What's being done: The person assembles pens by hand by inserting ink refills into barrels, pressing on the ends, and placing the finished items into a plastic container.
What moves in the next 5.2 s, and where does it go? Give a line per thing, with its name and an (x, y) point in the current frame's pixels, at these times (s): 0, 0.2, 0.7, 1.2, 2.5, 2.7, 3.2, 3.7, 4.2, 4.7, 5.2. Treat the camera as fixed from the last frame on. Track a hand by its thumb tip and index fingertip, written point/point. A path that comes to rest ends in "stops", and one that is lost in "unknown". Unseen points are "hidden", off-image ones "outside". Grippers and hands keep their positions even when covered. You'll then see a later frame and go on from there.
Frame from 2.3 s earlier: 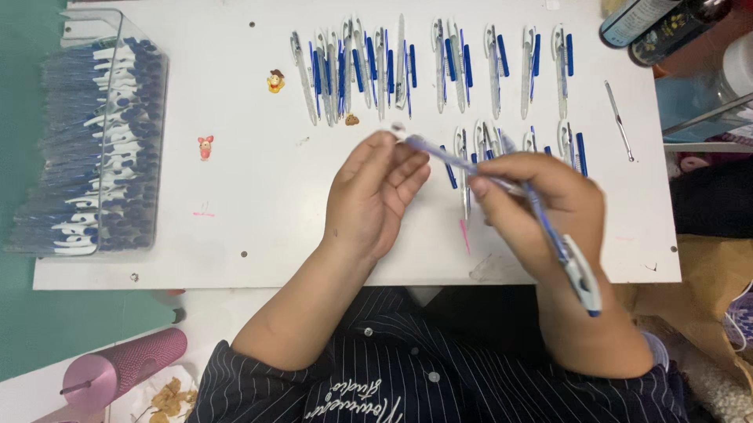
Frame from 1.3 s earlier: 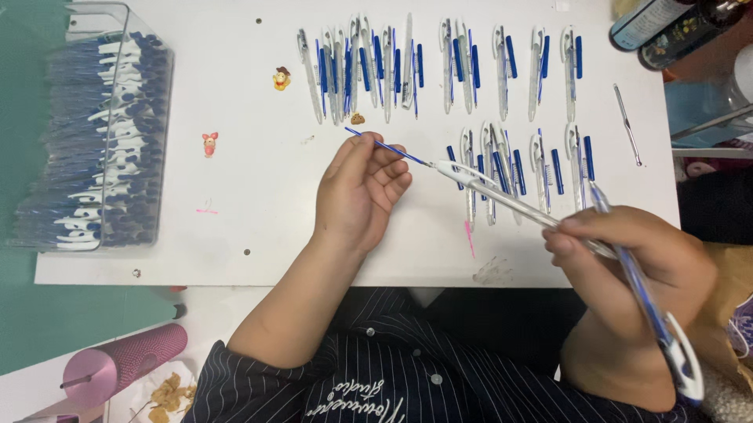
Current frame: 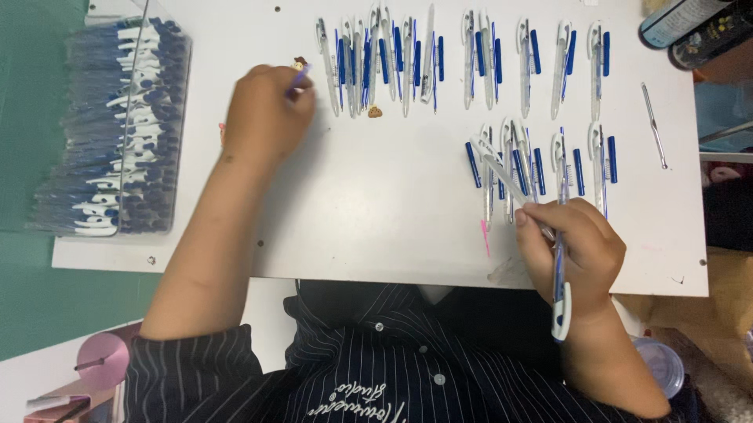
blue pen with white clip and barcode label: (560, 270) (552, 262) (566, 259) (568, 259) (628, 266) (623, 265) (492, 253) (484, 260) (596, 240) (629, 230) (620, 232)
clear pen barrel with white clip: (508, 182) (502, 180) (511, 178) (510, 178) (575, 182) (568, 183) (467, 174) (448, 184) (447, 153) stops
thin blue ink refill: (299, 80) (336, 47) (340, 48) (336, 48) (466, 128) (469, 129) (430, 107) (455, 130) (461, 133) (462, 150) (462, 150)
left hand: (303, 88)/(302, 96) (333, 60)/(325, 74) (322, 70)/(320, 80) (319, 58)/(317, 74) (458, 150)/(458, 162) (464, 150)/(464, 160) (430, 123)/(431, 139) (449, 147)/(455, 113) (439, 179)/(466, 129) (296, 92)/(290, 70) (91, 128)/(111, 92)
right hand: (524, 211)/(529, 209) (519, 210)/(523, 210) (530, 208)/(534, 209) (531, 209)/(536, 208) (594, 207)/(601, 207) (588, 206)/(595, 207) (479, 211)/(476, 200) (454, 226)/(459, 197) (577, 181)/(576, 181) (609, 182)/(610, 178) (599, 193)/(603, 183)

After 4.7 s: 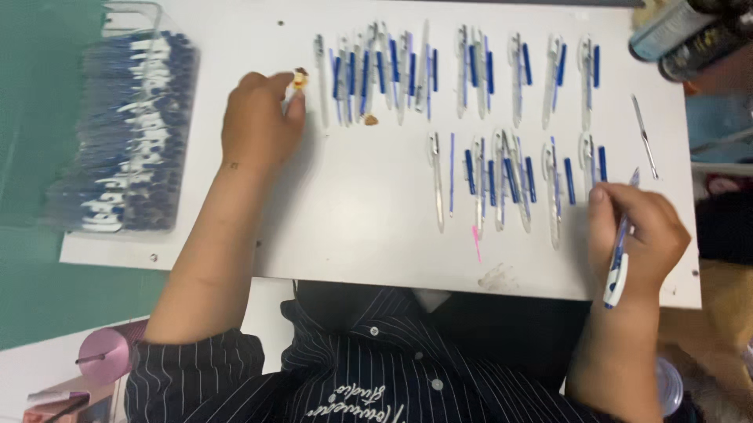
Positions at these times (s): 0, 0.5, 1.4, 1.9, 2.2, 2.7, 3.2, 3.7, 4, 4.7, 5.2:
blue pen with white clip and barcode label: (621, 239) (614, 241) (581, 255) (545, 250) (541, 250) (541, 255) (571, 236) (545, 231) (592, 228) (508, 267) (517, 264)
clear pen barrel with white clip: hidden hidden (476, 174) (469, 186) (467, 187) (469, 189) (470, 197) (439, 220) (428, 218) (424, 212) (425, 205)
short blue pen plunger: hidden hidden (506, 136) (499, 149) (495, 148) (495, 151) (491, 174) (476, 179) (456, 161) (443, 163) (439, 158)
left hand: (299, 98)/(294, 78) (105, 129)/(126, 96) (468, 184)/(484, 172) (463, 204)/(472, 174) (463, 206)/(471, 178) (463, 208)/(467, 182) (460, 190)/(490, 192) (457, 179)/(480, 197) (444, 167)/(461, 183) (433, 163)/(448, 179) (432, 168)/(451, 170)
right hand: (601, 191)/(602, 186) (593, 202)/(598, 193) (529, 204)/(541, 180) (482, 210)/(490, 194) (478, 211)/(488, 194) (480, 207)/(485, 193) (518, 177)/(505, 155) (488, 169)/(475, 171) (556, 168)/(531, 122) (452, 229)/(455, 212) (461, 223)/(463, 208)

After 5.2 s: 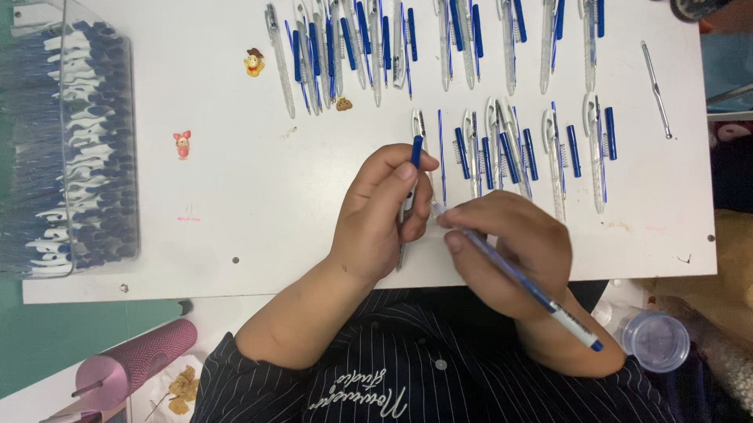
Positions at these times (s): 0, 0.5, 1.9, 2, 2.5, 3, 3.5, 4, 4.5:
blue pen with white clip and barcode label: (518, 277) (495, 269) (543, 248) (545, 247) (438, 180) (415, 173) (432, 262) (481, 278) (491, 367)
clear pen barrel with white clip: (406, 211) (407, 214) (436, 192) (451, 196) (375, 207) (368, 201) (376, 210) (412, 245) (408, 332)
short blue pen plunger: (416, 154) (420, 152) (454, 165) (470, 178) (410, 162) stops
thin blue ink refill: hidden hidden hidden hidden (377, 218) (371, 211) (378, 209) (391, 185) (358, 189)
left hand: (410, 168)/(433, 166) (411, 165)/(434, 164) (435, 180)/(458, 178) (449, 191)/(468, 187) (367, 158)/(393, 123) (362, 154)/(378, 114) (365, 153)/(385, 128) (365, 148)/(389, 132) (341, 135)/(347, 106)
right hand: (449, 232)/(449, 216) (432, 224)/(437, 210) (486, 186)/(478, 150) (470, 180)/(467, 158) (423, 153)/(405, 130) (419, 166)/(410, 156) (403, 239)/(379, 241) (424, 262)/(411, 260) (444, 349)/(430, 365)

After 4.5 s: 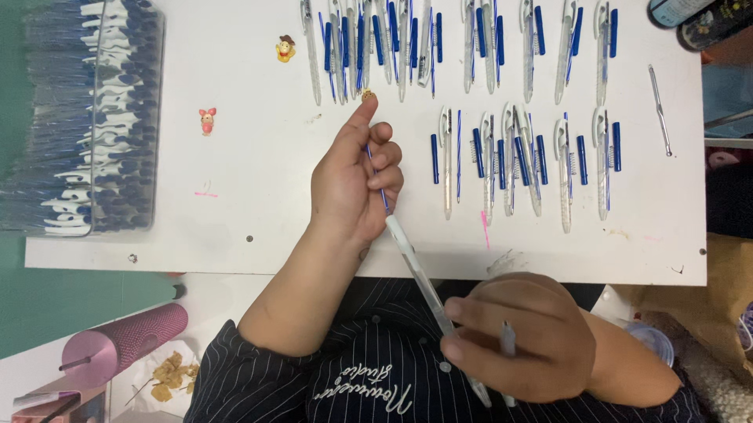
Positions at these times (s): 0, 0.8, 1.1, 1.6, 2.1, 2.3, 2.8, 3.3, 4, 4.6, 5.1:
blue pen with white clip and barcode label: (508, 347) (436, 234) (417, 218) (435, 260) (439, 272) (466, 232) (444, 198) (573, 177) (604, 186) (591, 188) (617, 191)
clear pen barrel with white clip: (435, 305) (408, 181) (394, 164) (390, 167) (390, 167) (390, 167) (390, 167) (398, 167) (410, 168) (438, 169) (448, 171)
short blue pen plunger: (434, 159) (434, 159) (434, 159) (434, 159) (434, 159) (434, 159) (429, 150) (451, 158) stops
thin blue ink refill: (378, 179) (332, 170) (344, 172) (367, 180) (366, 183) (352, 178) (380, 175) (419, 127) (418, 153) (440, 133) (447, 153)
small metal spring: hidden hidden hidden (386, 228) (389, 233) (402, 205) (423, 160) (425, 162) (427, 164) hidden hidden
left hand: (368, 124)/(374, 99) (314, 119)/(325, 95) (322, 120)/(335, 96) (343, 129)/(352, 104) (341, 129)/(349, 104) (332, 120)/(336, 91) (377, 138)/(388, 99) (424, 129)/(423, 113) (400, 146)/(382, 150) (425, 152)/(420, 152) (248, 97)/(241, 74)
right hand: (461, 330)/(449, 343) (417, 211)/(401, 208) (411, 201)/(387, 195) (398, 237)/(389, 226) (405, 248)/(392, 244) (432, 201)/(434, 196) (431, 182)/(441, 179) (560, 139)/(562, 140) (588, 140)/(592, 143) (573, 146)/(574, 148) (594, 144)/(600, 146)

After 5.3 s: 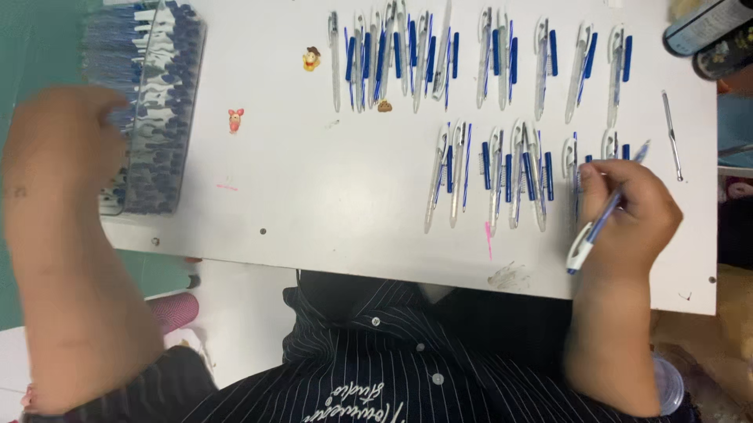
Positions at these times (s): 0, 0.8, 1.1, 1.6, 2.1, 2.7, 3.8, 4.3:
blue pen with white clip and barcode label: (608, 208) (655, 270) (568, 284) (560, 290) (556, 290) (516, 305) (573, 299) (527, 304)
clear pen barrel with white clip: hidden (338, 153) (468, 199) (469, 201) (467, 203) (430, 225) (435, 233) (435, 241)
short blue pen plunger: hidden hidden (502, 159) (496, 156) (491, 154) (403, 160) (437, 166) (453, 164)
left hand: (104, 125)/(130, 103) (278, 158)/(292, 120) (461, 212)/(489, 188) (468, 228)/(475, 179) (467, 228)/(476, 185) (405, 175)/(422, 169) (422, 180)/(469, 167) (443, 178)/(481, 165)
right hand: (589, 164)/(594, 164) (673, 244)/(639, 167) (508, 239)/(521, 209) (489, 238)/(495, 219) (486, 231)/(489, 218) (486, 248)/(479, 216) (515, 251)/(499, 222) (465, 255)/(475, 226)

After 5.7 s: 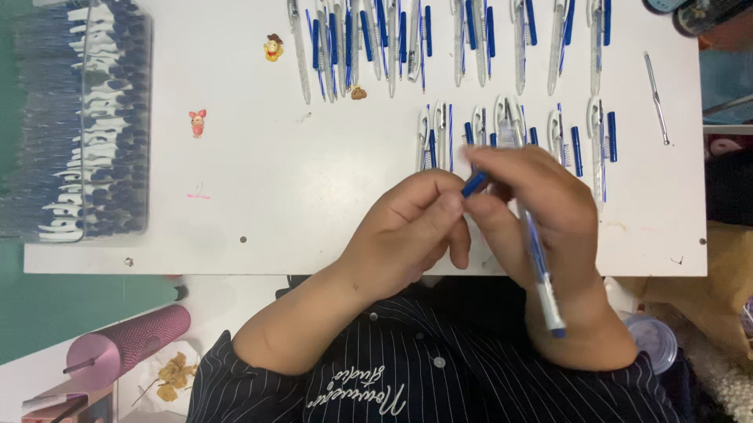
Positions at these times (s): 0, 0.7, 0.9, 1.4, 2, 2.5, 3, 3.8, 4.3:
blue pen with white clip and barcode label: (538, 253) (550, 168) (566, 178) (534, 240) (514, 265) (568, 253) (629, 283) (661, 301) (404, 247)
clear pen barrel with white clip: (453, 206) (312, 229) (320, 230) (396, 212) (430, 187) (467, 178) (515, 202) (537, 221) (384, 172)
short blue pen plunger: (474, 183) (398, 153) (409, 153) stops
thin blue ink refill: hidden hidden hidden hidden (432, 188) (389, 147) (378, 143) (362, 148) (327, 134)
left hand: (450, 194)/(465, 210) (391, 174)/(378, 189) (400, 181)/(388, 193) (425, 176)/(448, 132) (374, 127)/(394, 131) (380, 138)/(377, 120) (355, 125)/(357, 108) (333, 131)/(338, 116) (296, 125)/(303, 111)
right hand: (474, 196)/(474, 158) (518, 123)/(524, 117) (530, 132)/(539, 124) (472, 192)/(476, 161) (449, 220)/(468, 204) (504, 202)/(524, 190) (561, 231)/(581, 221) (593, 264)/(622, 244) (388, 218)/(379, 211)

